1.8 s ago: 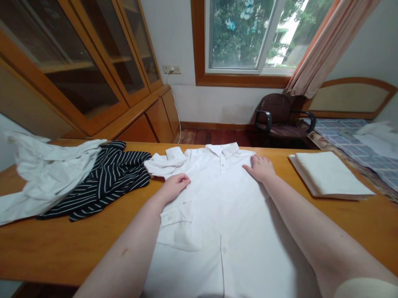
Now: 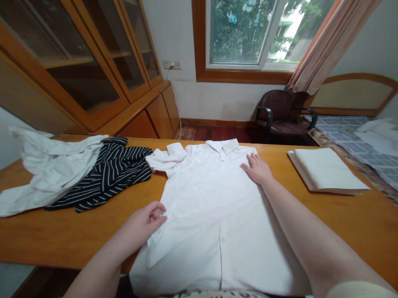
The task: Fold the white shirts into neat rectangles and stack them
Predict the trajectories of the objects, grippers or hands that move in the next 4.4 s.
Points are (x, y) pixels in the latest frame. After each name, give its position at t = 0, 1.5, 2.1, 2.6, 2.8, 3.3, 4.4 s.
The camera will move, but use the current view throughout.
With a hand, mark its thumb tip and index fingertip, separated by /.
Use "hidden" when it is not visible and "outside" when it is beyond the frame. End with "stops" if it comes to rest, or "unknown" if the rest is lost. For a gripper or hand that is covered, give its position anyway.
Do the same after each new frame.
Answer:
left hand: (166, 216)/(164, 215) (195, 228)/(199, 207) (199, 216)/(203, 197) (200, 216)/(199, 194) (189, 194)/(191, 182) (172, 160)/(169, 156) (190, 162)/(193, 158)
right hand: (242, 164)/(247, 155) (240, 184)/(240, 171) (239, 179)/(239, 167) (213, 188)/(212, 178) (209, 189)/(206, 191) (214, 183)/(212, 187) (226, 171)/(223, 166)

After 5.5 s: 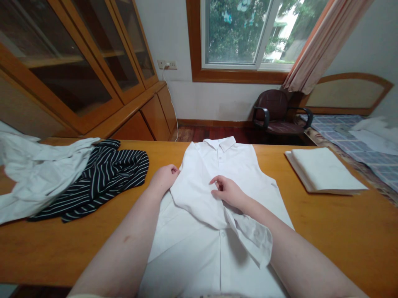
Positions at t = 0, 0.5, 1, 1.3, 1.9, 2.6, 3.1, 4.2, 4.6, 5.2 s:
left hand: (179, 172)/(177, 174) (176, 167)/(174, 171) (188, 166)/(187, 162) (204, 165)/(202, 155) (195, 146)/(194, 145) (193, 157)/(193, 155) (174, 164)/(177, 162) (174, 175)/(176, 171) (200, 167)/(196, 156) (200, 154)/(193, 146)
right hand: (215, 193)/(211, 185) (219, 188)/(216, 187) (217, 186)/(213, 186) (215, 184)/(213, 183) (216, 182)/(214, 184) (218, 185)/(214, 184) (218, 185)/(215, 185) (223, 183)/(219, 183) (222, 180)/(218, 180) (220, 181)/(216, 181)

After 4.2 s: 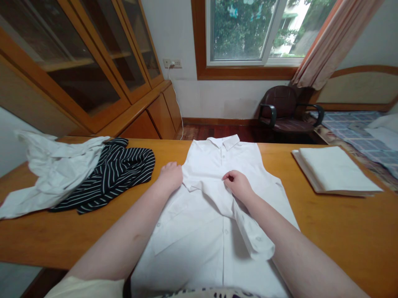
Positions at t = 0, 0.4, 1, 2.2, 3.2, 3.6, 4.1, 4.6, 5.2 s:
left hand: (179, 172)/(180, 169) (204, 165)/(200, 154) (204, 152)/(197, 144) (202, 152)/(194, 143) unknown
right hand: (227, 181)/(223, 181) (226, 178)/(222, 178) (224, 180)/(220, 180) (239, 213)/(244, 214) (268, 217)/(269, 226) (267, 221)/(271, 213) (282, 227)/(280, 217) (271, 221)/(275, 227) (264, 228)/(264, 215)

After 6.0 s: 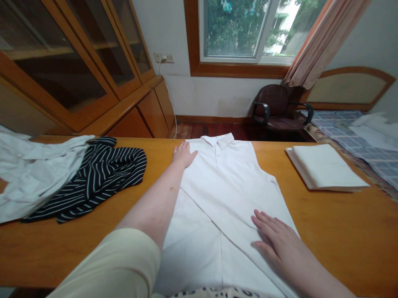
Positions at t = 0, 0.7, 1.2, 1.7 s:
left hand: (197, 151)/(189, 141) (170, 234)/(183, 225) (171, 244)/(178, 238) (174, 254)/(178, 259)
right hand: (256, 241)/(251, 219) (263, 166)/(263, 169) (254, 150)/(256, 154) (251, 149)/(254, 153)

